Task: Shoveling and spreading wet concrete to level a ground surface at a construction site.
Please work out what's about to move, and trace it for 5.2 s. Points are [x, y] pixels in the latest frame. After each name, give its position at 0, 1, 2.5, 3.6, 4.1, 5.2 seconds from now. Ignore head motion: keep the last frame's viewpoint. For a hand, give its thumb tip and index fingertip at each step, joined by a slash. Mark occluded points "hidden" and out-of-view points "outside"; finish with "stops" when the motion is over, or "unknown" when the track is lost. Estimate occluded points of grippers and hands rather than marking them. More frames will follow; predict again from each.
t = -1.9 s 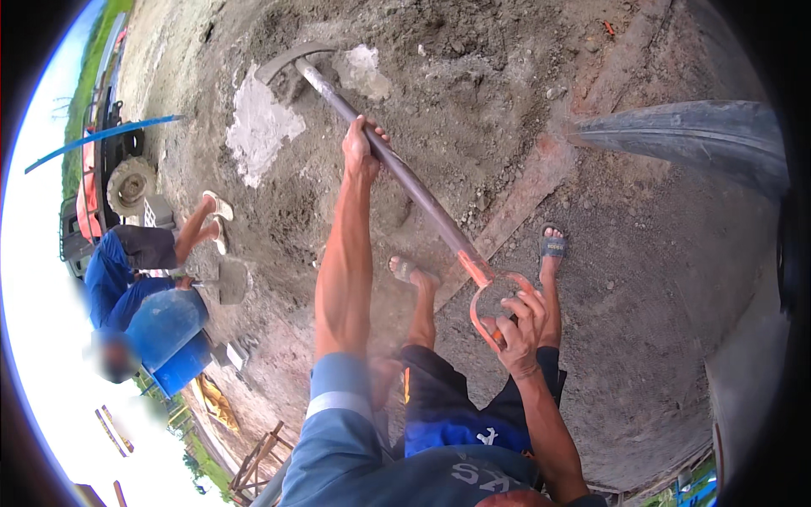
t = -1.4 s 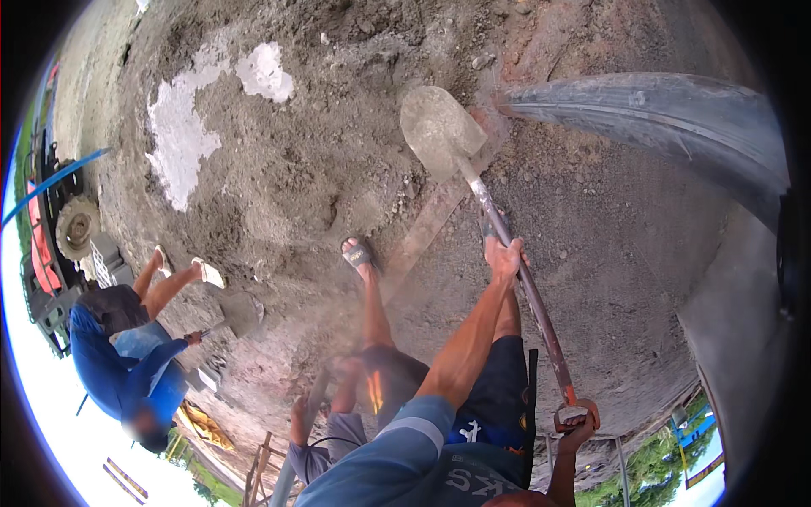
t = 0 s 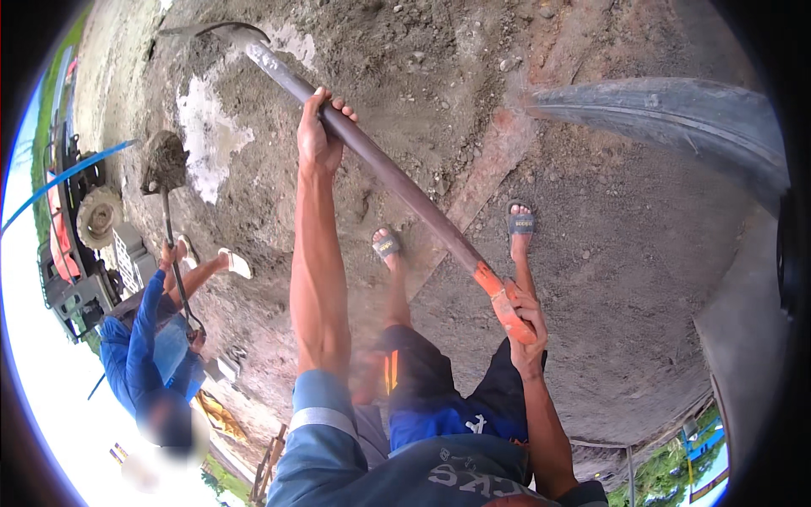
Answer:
shovel with orange D-handle: [374, 157] [505, 164] [462, 319] [296, 407] [318, 413] [416, 400]
left hand: [318, 91]/[329, 96] [501, 139]/[502, 145] [475, 298]/[475, 271] [236, 421]/[242, 392] [289, 429]/[296, 408] [419, 410]/[421, 399]
right hand: [509, 319]/[515, 316] [606, 321]/[595, 334] [521, 454]/[538, 446] [485, 411]/[489, 402] [627, 325]/[626, 321] [486, 421]/[477, 403]

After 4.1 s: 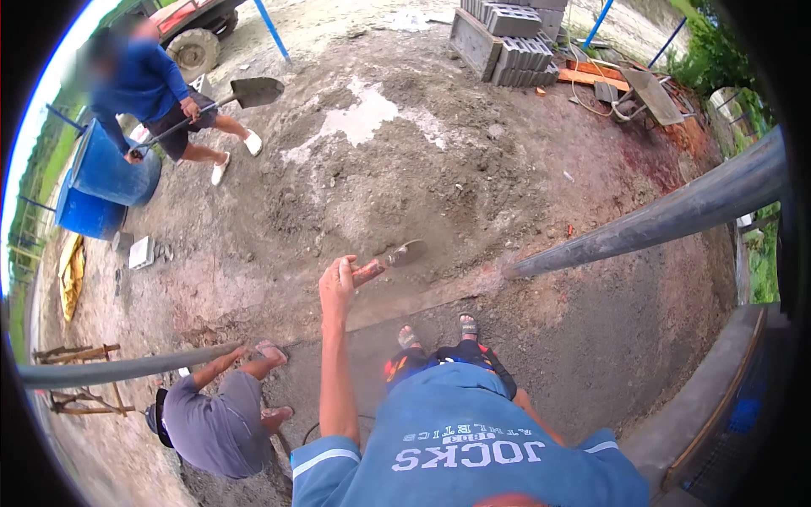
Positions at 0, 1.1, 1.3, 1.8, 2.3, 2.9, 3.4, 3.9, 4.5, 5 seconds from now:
shovel with orange D-handle: [376, 266] [449, 279] [434, 285] [465, 280] [577, 379] [636, 406] [650, 365] [667, 320] [693, 193] [641, 78]
left hand: [344, 262]/[352, 260] [357, 365]/[362, 359] [384, 404]/[388, 404] [352, 380]/[357, 378] [354, 356]/[360, 358] [419, 316]/[417, 318] [545, 330]/[535, 323] [570, 283]/[564, 289] [548, 207]/[551, 211] [535, 163]/[538, 169]
right hand: [511, 399]/[510, 398] [468, 313]/[468, 302] [459, 311]/[451, 295] [525, 284]/[529, 277] [625, 404]/[625, 415] [653, 423]/[647, 434] [667, 386]/[662, 392] [690, 324]/[691, 334] [719, 179]/[713, 178] [638, 65]/[633, 65]

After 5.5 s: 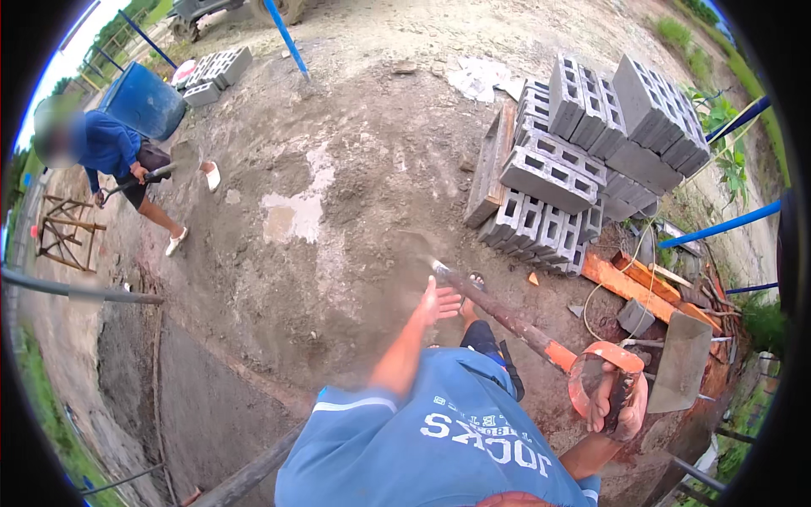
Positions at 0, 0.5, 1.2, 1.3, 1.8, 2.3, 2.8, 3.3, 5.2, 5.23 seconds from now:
shovel with orange D-handle: [507, 317] [460, 203] [428, 116] [423, 111] [397, 71] [351, 41] [299, 35] [213, 26] [139, 106] [139, 108]
left hand: [437, 281]/[451, 294] [371, 219]/[383, 226] [387, 158]/[390, 158] [382, 153]/[386, 153] [364, 121]/[368, 118] [346, 106]/[347, 103] [305, 89]/[305, 87] [228, 69]/[231, 70] [237, 89]/[238, 91] [236, 86]/[236, 89]
right hand: [628, 412]/[608, 363] [596, 184]/[592, 170] [512, 62]/[513, 58] [503, 56]/[504, 51] [443, 16]/[445, 12] outside outside [232, 7]/[231, 5] [130, 104]/[130, 110] [129, 107]/[129, 112]

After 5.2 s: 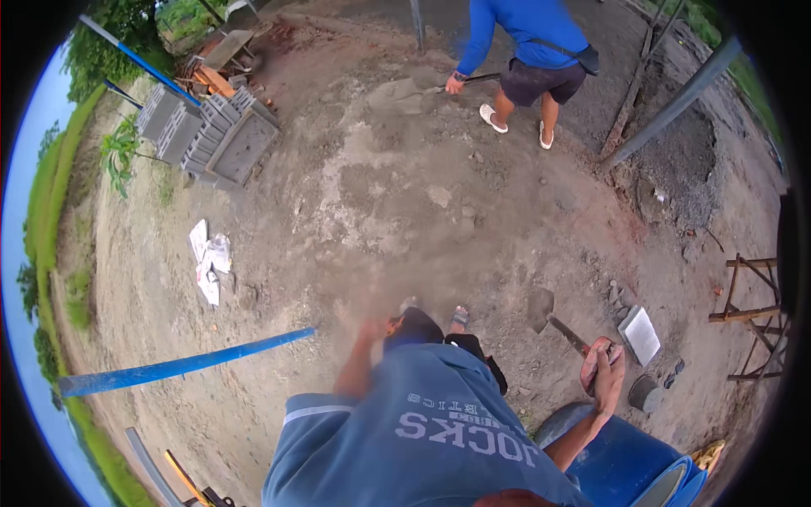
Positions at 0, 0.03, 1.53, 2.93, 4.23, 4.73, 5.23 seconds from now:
shovel with orange D-handle: [569, 335] [572, 330] [584, 287] [581, 280] [576, 282] [578, 284] [565, 286]
left hand: [373, 316]/[379, 320] [374, 323]/[380, 327] [405, 354]/[403, 355] [409, 350]/[405, 352] [417, 353]/[413, 354] [405, 352]/[405, 353] [397, 352]/[398, 359]
right hand: [601, 347]/[606, 343] [604, 342]/[607, 338] [598, 284]/[607, 287] [609, 271]/[618, 274] [611, 272]/[619, 273] [605, 276]/[613, 279] [591, 274]/[601, 274]

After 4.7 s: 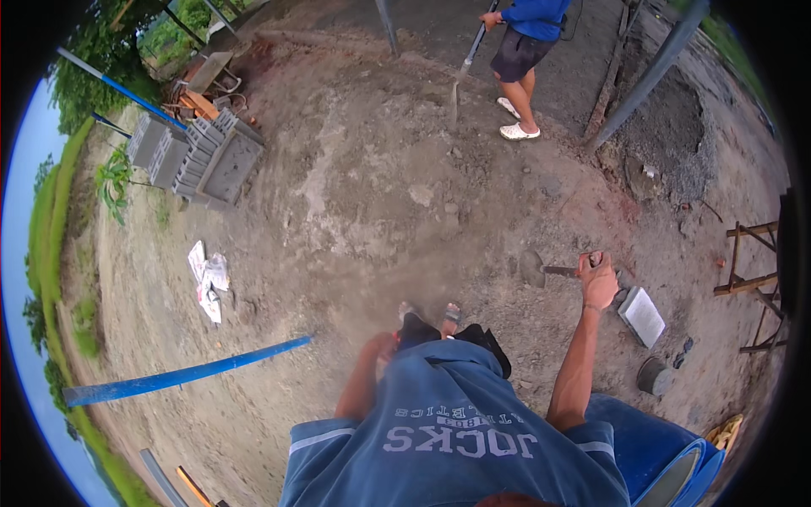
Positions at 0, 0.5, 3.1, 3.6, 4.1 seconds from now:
shovel with orange D-handle: [560, 270] [547, 273] [473, 302] [466, 301] [466, 304]
right hand: [589, 259]/[598, 262] [573, 259]/[584, 258] [493, 277]/[502, 274] [497, 272]/[510, 266] [501, 277]/[511, 269]

